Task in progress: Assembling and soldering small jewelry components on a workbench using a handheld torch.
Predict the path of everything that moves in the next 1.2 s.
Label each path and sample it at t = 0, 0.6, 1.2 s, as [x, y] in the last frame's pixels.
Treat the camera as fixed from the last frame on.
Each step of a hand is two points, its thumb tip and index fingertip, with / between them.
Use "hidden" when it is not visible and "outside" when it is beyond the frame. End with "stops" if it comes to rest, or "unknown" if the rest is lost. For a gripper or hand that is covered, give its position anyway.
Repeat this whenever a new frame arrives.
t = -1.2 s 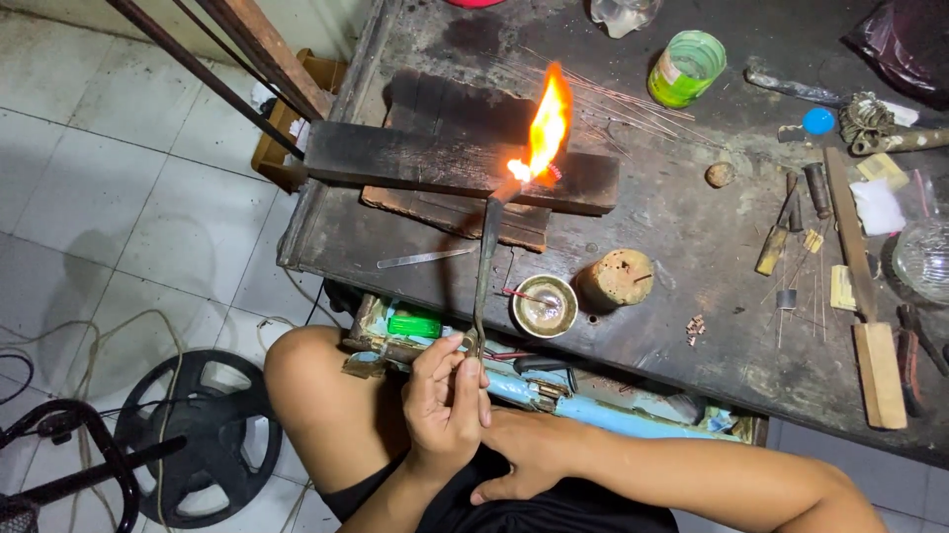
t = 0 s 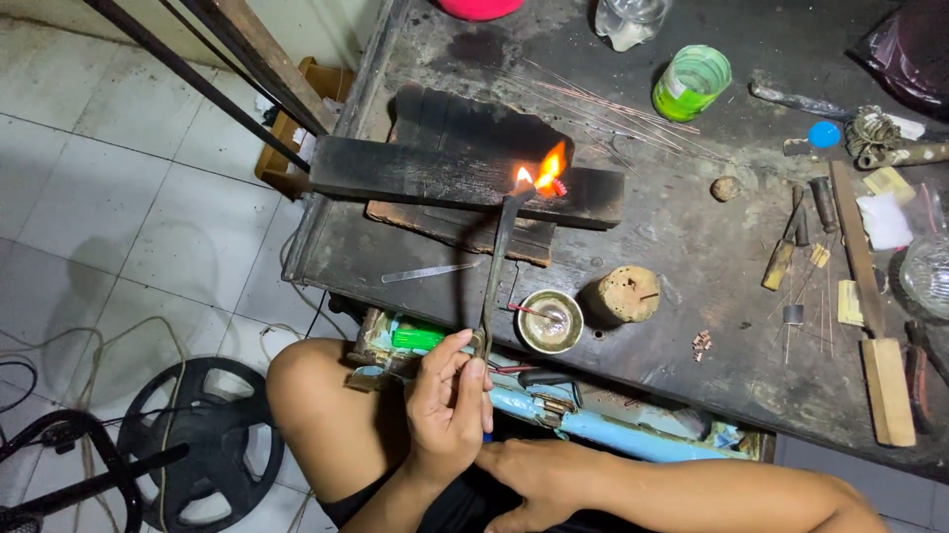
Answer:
right hand: outside/[470, 462] outside/[458, 463] [565, 520]/[572, 512]

